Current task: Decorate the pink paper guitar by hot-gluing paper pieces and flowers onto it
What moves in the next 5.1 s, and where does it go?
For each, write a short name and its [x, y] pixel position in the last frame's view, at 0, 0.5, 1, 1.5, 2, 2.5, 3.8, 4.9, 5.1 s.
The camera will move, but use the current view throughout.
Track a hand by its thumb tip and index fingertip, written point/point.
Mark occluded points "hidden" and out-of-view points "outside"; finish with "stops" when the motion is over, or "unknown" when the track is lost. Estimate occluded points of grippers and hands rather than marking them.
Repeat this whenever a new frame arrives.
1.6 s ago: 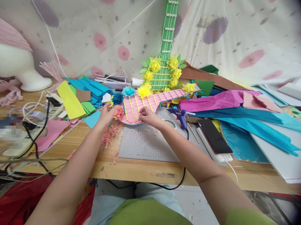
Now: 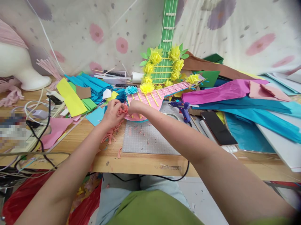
left hand: [124, 113]/[124, 109] [122, 113]/[121, 109] [123, 113]/[121, 110] [127, 114]/[123, 107] [124, 113]/[124, 107] [123, 105]/[123, 103] [135, 114]/[135, 116] [136, 114]/[136, 114] [136, 113]/[136, 112]

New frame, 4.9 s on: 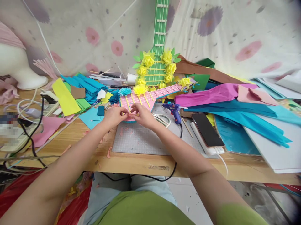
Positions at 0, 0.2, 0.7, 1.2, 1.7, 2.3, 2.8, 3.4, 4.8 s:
blue-purple hot glue gun: [174, 110] [174, 110] [174, 110] [174, 110] [174, 110] [174, 110] [174, 110] [179, 104] [166, 113]
small salmon paper petal: [129, 114] [129, 113] [133, 111] [134, 110] [140, 111] [144, 115] [147, 115] [143, 113] [145, 114]
left hand: [127, 114]/[127, 115] [127, 114]/[127, 112] [134, 113]/[130, 109] [131, 113]/[130, 111] [140, 111]/[136, 109] [145, 116]/[142, 114] [148, 114]/[147, 115] [144, 113]/[142, 112] [143, 115]/[141, 112]
right hand: [131, 115]/[131, 109] [130, 114]/[130, 107] [134, 113]/[137, 105] [137, 110]/[142, 103] [140, 112]/[144, 106] [161, 118]/[160, 115] [170, 113]/[172, 113] [172, 107]/[171, 112] [160, 117]/[160, 116]

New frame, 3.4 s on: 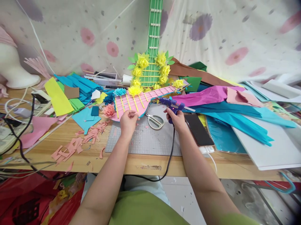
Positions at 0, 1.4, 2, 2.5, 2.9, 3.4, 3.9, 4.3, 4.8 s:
blue-purple hot glue gun: [172, 105] [159, 114] [160, 114] [164, 111] [167, 109] stops
small salmon paper petal: [137, 114] [139, 115] [139, 114] [134, 113] [129, 112] [123, 110] [116, 110] hidden hidden
left hand: [138, 114]/[136, 112] [137, 116]/[135, 113] [137, 115]/[134, 113] [136, 113]/[132, 111] [130, 112]/[127, 112] [118, 107]/[116, 114] [113, 110]/[111, 110] [114, 114]/[108, 102] [111, 112]/[106, 103]
right hand: [165, 108]/[164, 112] [154, 118]/[154, 117] [154, 118]/[156, 121] unknown

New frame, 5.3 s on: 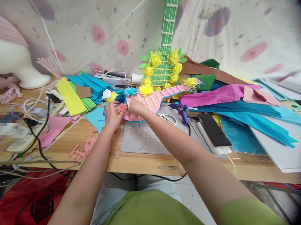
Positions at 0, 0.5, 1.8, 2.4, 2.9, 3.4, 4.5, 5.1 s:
left hand: [123, 111]/[118, 103] [123, 111]/[118, 104] [117, 108]/[114, 103] [137, 111]/[138, 113] [136, 108]/[137, 110] [135, 106]/[135, 108] [139, 108]/[139, 114] [134, 109]/[137, 111]
right hand: [129, 115]/[130, 107] [127, 111]/[129, 105] [130, 112]/[131, 106] [167, 111]/[168, 112] [172, 117]/[171, 119] [210, 124]/[210, 119] [163, 116]/[161, 115] [146, 114]/[145, 113]

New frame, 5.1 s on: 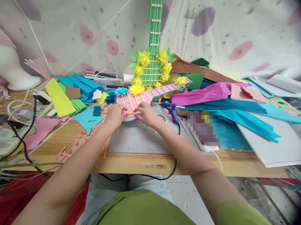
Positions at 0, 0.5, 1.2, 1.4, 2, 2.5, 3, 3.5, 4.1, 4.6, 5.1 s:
small salmon paper petal: [130, 113] [127, 111] [129, 111] [130, 112] [132, 112] [130, 112] [128, 111] [128, 110] [130, 110] [140, 114] [136, 114]
left hand: [123, 110]/[126, 111] [123, 109]/[124, 108] [129, 111]/[127, 107] [129, 112]/[126, 106] [131, 111]/[128, 106] [127, 113]/[127, 106] [127, 112]/[125, 107] [127, 111]/[122, 106] [129, 110]/[124, 109] [137, 115]/[136, 115] [136, 114]/[135, 114]
right hand: [135, 114]/[134, 113] [130, 111]/[130, 112] [130, 112]/[131, 114] [133, 110]/[132, 113] [134, 113]/[132, 109] [130, 114]/[132, 109] [129, 114]/[131, 109] [132, 112]/[131, 108] [131, 113]/[132, 107] [145, 116]/[144, 112] [169, 115]/[174, 114]

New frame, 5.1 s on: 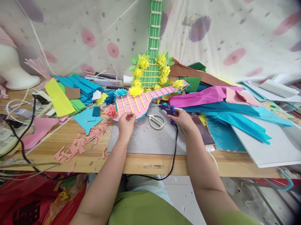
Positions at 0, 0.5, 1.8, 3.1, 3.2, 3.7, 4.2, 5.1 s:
blue-purple hot glue gun: [170, 111] [169, 111] [157, 114] [170, 112] stops
small salmon paper petal: [135, 115] [133, 115] [136, 115] [121, 117] [120, 117] [115, 115] [112, 116] [107, 109]
left hand: [135, 115]/[134, 115] [133, 115]/[132, 115] [135, 115]/[134, 116] [123, 116]/[120, 117] [122, 117]/[119, 117] [116, 117]/[115, 116] [112, 116]/[111, 116] [99, 117]/[94, 116]
right hand: [168, 116]/[172, 116] [163, 113]/[163, 117] [152, 118]/[152, 118] [174, 106]/[190, 101] [175, 104]/[191, 99] [115, 116]/[117, 116] [111, 116]/[113, 117] [108, 109]/[110, 102]

